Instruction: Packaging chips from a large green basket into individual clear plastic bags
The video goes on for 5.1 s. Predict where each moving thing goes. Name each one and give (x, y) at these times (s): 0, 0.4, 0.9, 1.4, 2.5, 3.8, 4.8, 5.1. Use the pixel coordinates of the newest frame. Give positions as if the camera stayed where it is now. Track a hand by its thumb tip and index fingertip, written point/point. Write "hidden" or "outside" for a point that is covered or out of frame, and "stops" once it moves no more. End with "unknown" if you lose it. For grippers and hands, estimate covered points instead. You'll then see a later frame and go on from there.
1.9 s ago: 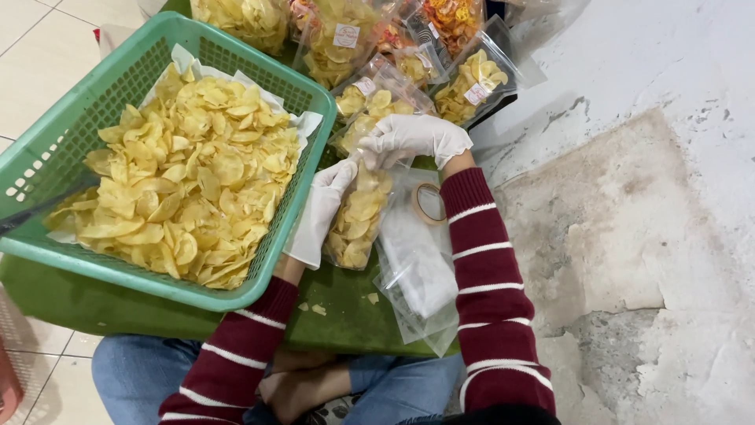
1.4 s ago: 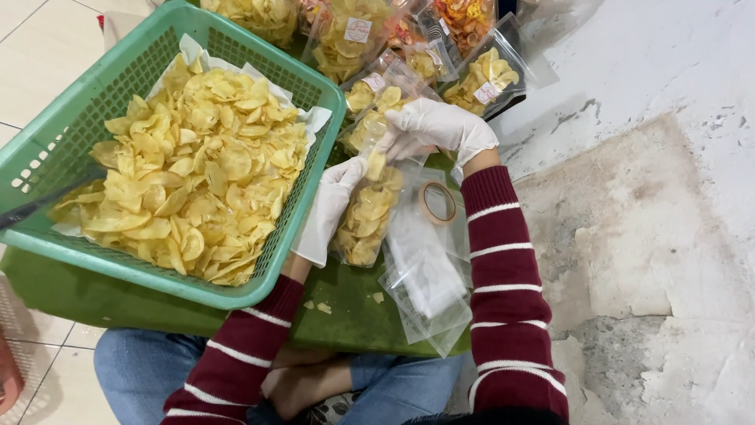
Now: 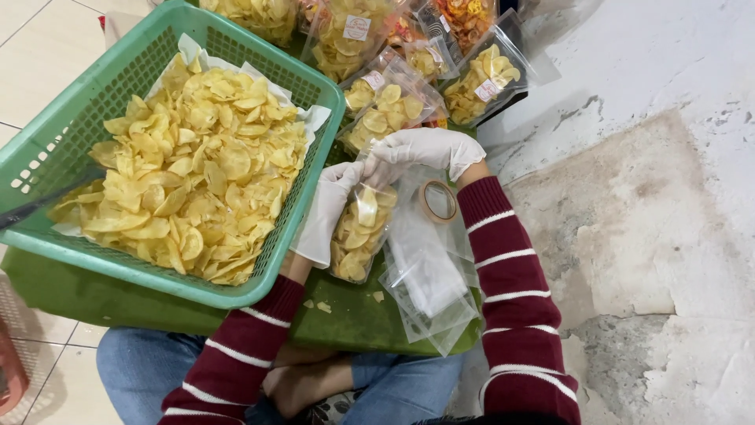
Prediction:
clear plastic bag of chips: (362, 224) (363, 224) (396, 144) (381, 171) (401, 178) (381, 179) (377, 173) (374, 175)
left hand: (367, 164)/(372, 172) (369, 165)/(372, 173) (334, 139)/(358, 118) (373, 167)/(356, 117) (381, 171)/(380, 162) (361, 153)/(359, 160) (390, 177)/(346, 137) (397, 180)/(343, 132)
right hand: (351, 160)/(355, 176) (372, 160)/(367, 167) (415, 139)/(427, 132) (388, 142)/(396, 140) (477, 166)/(505, 166) (400, 185)/(408, 187) stops

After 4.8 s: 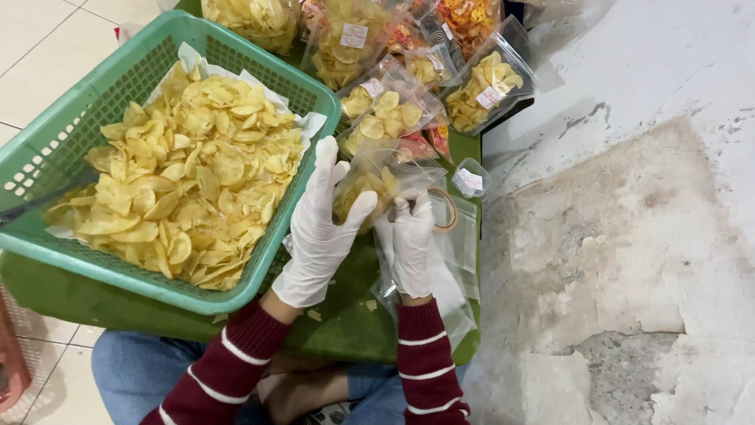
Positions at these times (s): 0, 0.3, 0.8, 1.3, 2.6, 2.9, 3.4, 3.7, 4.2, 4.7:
clear plastic bag of chips: (370, 187) (368, 189) (369, 195) (369, 192) (366, 193) (368, 204) (365, 191) stops
small handful of yellow chips: hidden hidden hidden hidden (311, 111) (410, 157) hidden hidden hidden hidden
left hand: (376, 194)/(325, 155) (383, 196)/(322, 149) (308, 184)/(284, 54) (335, 161)/(314, 107) (306, 109)/(305, 111) (386, 122)/(394, 143) (277, 158)/(281, 121) (240, 214)/(252, 163) (246, 203)/(253, 176) (256, 142)/(264, 127)

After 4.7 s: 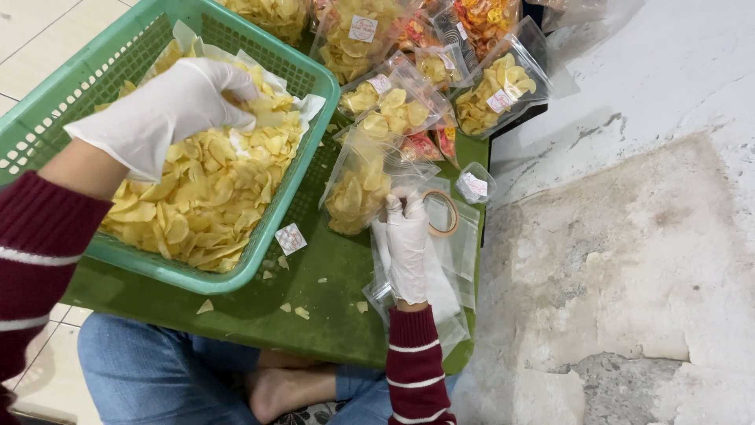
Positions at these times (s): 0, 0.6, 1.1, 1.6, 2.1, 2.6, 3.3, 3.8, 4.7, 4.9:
clear plastic bag of chips: (359, 189) (361, 185) (361, 188) (359, 186) (358, 186) (362, 183) (361, 182) (376, 187) (375, 173) (371, 181)
small handful of yellow chips: (257, 106) (414, 123) (408, 141) (397, 141) (386, 141) (375, 141) (369, 150) hidden hidden hidden
left hand: (248, 128)/(258, 113) (397, 133)/(420, 114) (389, 142)/(411, 120) (400, 119)/(434, 111) (406, 139)/(423, 121) (401, 102)/(420, 90) (374, 124)/(376, 88) (378, 156)/(371, 155) (392, 189)/(336, 102) (388, 199)/(363, 133)
right hand: (390, 194)/(388, 197) (389, 194)/(387, 195) (389, 193)/(386, 195) (389, 192)/(384, 196) (387, 190)/(382, 193) (387, 192)/(384, 196) (387, 193)/(385, 194) (400, 199)/(399, 201) (399, 191)/(419, 171) (390, 190)/(392, 184)

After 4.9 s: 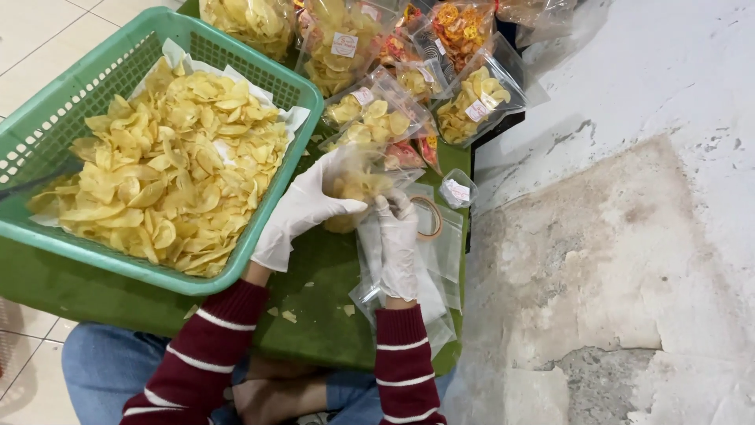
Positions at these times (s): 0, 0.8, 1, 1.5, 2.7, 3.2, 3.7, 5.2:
clear plastic bag of chips: (357, 187) (339, 212) (336, 219) stops
left hand: (373, 203)/(349, 142) (363, 196)/(351, 179) (368, 205)/(357, 186) (354, 179)/(364, 170) (352, 157)/(363, 158) (345, 161)/(360, 165) (350, 164)/(364, 169) (345, 168)/(359, 172)
right hand: (376, 195)/(378, 189) (377, 195)/(472, 189) (424, 180)/(439, 157) (358, 123)/(362, 141) (349, 131)/(338, 140) (359, 148)/(350, 141) (353, 146)/(350, 143) (373, 137)/(364, 146)

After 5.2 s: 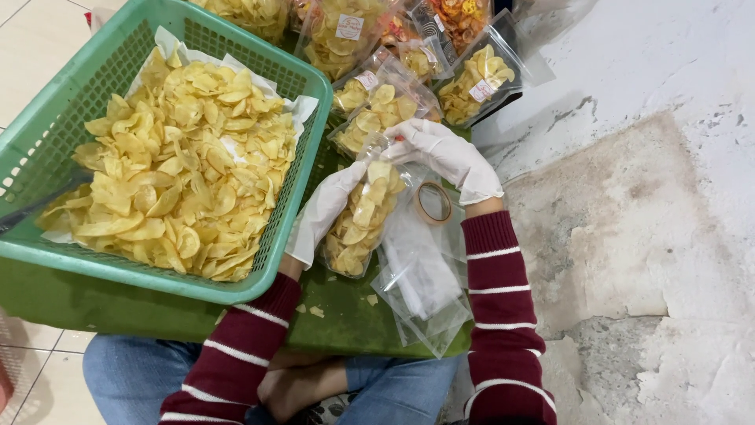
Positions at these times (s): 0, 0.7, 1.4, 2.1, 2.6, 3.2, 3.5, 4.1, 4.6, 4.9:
right hand: (398, 128)/(386, 137) (396, 130)/(385, 133) (384, 126)/(374, 117) (378, 133)/(359, 127) (395, 127)/(373, 124) (382, 136)/(364, 131) (394, 138)/(377, 127) (387, 132)/(375, 127) (389, 133)/(364, 134) (386, 152)/(371, 139)

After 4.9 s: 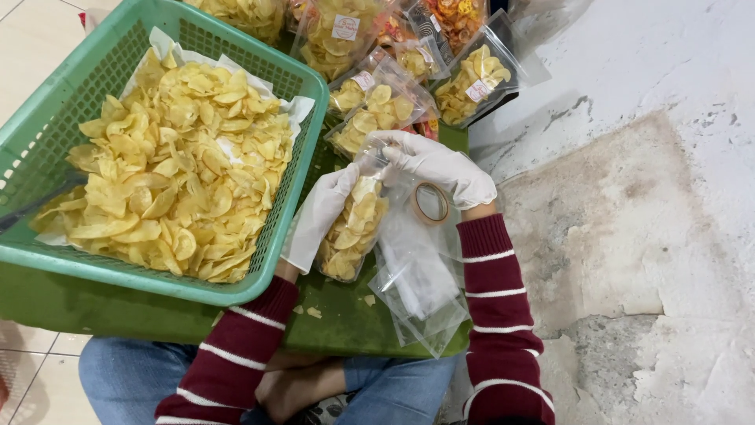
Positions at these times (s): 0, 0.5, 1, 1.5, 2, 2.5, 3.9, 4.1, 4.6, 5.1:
left hand: (358, 167)/(372, 170) (355, 169)/(366, 177) (365, 166)/(374, 176) (375, 164)/(385, 175) (369, 169)/(380, 177) (364, 167)/(373, 173) (353, 174)/(357, 193) (351, 166)/(353, 189) (349, 167)/(351, 189) (348, 167)/(357, 181)
right hand: (383, 153)/(367, 139) (385, 138)/(372, 126) (376, 133)/(355, 130) (379, 146)/(353, 141) (389, 118)/(355, 123) (369, 128)/(346, 135) (381, 130)/(353, 127) (385, 130)/(360, 129) (378, 136)/(359, 130) (406, 138)/(429, 94)

